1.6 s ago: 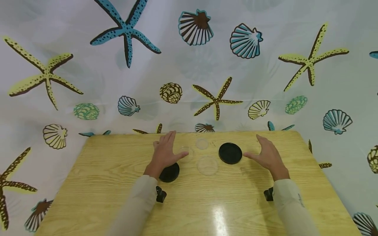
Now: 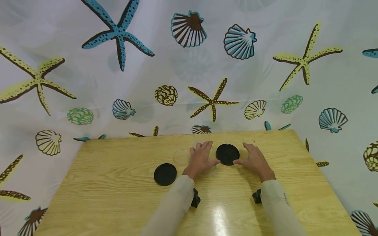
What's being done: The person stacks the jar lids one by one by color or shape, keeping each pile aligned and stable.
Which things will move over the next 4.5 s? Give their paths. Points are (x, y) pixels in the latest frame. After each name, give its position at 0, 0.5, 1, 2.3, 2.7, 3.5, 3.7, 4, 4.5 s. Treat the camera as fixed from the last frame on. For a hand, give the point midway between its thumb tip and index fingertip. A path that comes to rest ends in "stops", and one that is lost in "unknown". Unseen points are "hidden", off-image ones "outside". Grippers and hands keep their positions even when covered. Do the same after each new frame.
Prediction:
large black jar lid: (227, 155) (227, 155) (227, 155) (229, 154) (228, 149) (220, 147) (217, 149) (210, 154) (201, 164)
left hand: (204, 147) (206, 150) (208, 151) (209, 149) (207, 147) (199, 146) (197, 148) (191, 152) (183, 161)
right hand: (224, 148) (222, 150) (222, 151) (222, 152) (221, 149) (213, 148) (211, 149) (205, 153) (198, 162)

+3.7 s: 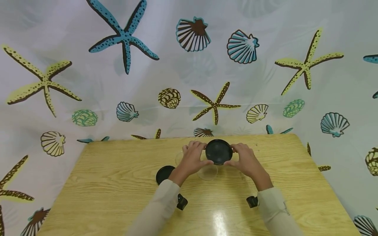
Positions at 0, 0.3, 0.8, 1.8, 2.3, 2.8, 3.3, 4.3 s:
large black jar lid: (219, 151) (212, 156) (203, 166) (193, 185) (191, 194) (191, 196) stops
left hand: (199, 150) (193, 155) (185, 164) (175, 182) (174, 191) (173, 193) (172, 191) (158, 171)
right hand: (213, 151) (208, 156) (200, 165) (190, 181) (188, 188) (188, 190) (188, 191) (182, 169)

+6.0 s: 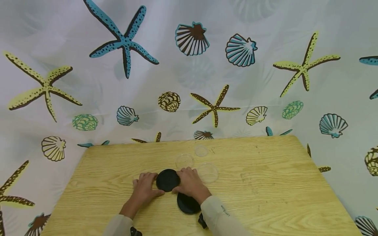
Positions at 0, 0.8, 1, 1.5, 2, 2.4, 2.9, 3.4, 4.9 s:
smaller black jar lid: (168, 180) (168, 180) (169, 179) (173, 177) (180, 178) (185, 183) (189, 189) (190, 196) (191, 199)
left hand: (155, 176) (155, 175) (156, 175) (158, 174) (165, 176) (169, 180) (172, 187) (174, 192) (175, 190)
right hand: (166, 175) (166, 174) (167, 174) (170, 172) (178, 174) (183, 177) (185, 183) (187, 189) (190, 186)

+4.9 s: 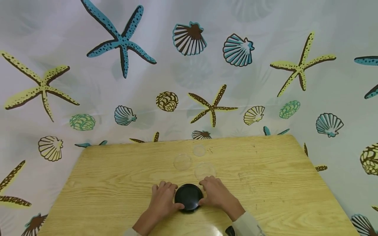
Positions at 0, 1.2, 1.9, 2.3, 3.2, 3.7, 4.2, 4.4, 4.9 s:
large clear jar lid: (205, 172) (205, 172) (205, 172) (206, 172) (205, 172) (208, 171) (211, 172) (213, 175) (216, 181)
left hand: (173, 190) (183, 172) (188, 168) (188, 169) (189, 170) (191, 167) (194, 169) (195, 171) (198, 177)
right hand: (188, 186) (199, 167) (201, 165) (201, 166) (199, 168) (202, 165) (205, 167) (206, 169) (209, 175)

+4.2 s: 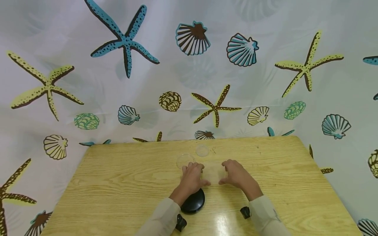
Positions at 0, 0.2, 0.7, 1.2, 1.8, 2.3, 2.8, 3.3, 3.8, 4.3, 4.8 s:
large clear jar lid: (214, 173) (216, 176) (219, 182) (221, 189) (222, 194) stops
left hand: (197, 169) (198, 172) (200, 177) (202, 184) (203, 189) (203, 191) (201, 185) (191, 170) (180, 160) (174, 157) (172, 156)
right hand: (207, 168) (209, 170) (211, 176) (213, 184) (215, 188) (214, 189) (215, 181) (209, 168) (199, 161) (189, 156) (185, 155)

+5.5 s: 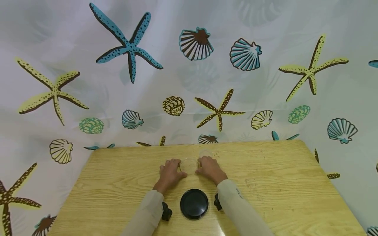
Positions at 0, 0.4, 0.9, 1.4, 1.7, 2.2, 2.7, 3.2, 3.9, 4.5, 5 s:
medium clear jar lid: (189, 167) (189, 166) (190, 165) (194, 165) (197, 166) (203, 171) (210, 177) (218, 185) (224, 196) (226, 197) (227, 198)
left hand: (175, 163) (176, 163) (176, 161) (180, 161) (183, 162) (188, 166) (194, 172) (199, 179) (205, 187) (207, 189) (207, 191)
right hand: (186, 163) (186, 165) (186, 161) (190, 162) (193, 161) (199, 167) (206, 173) (211, 177) (217, 186) (220, 188) (220, 191)

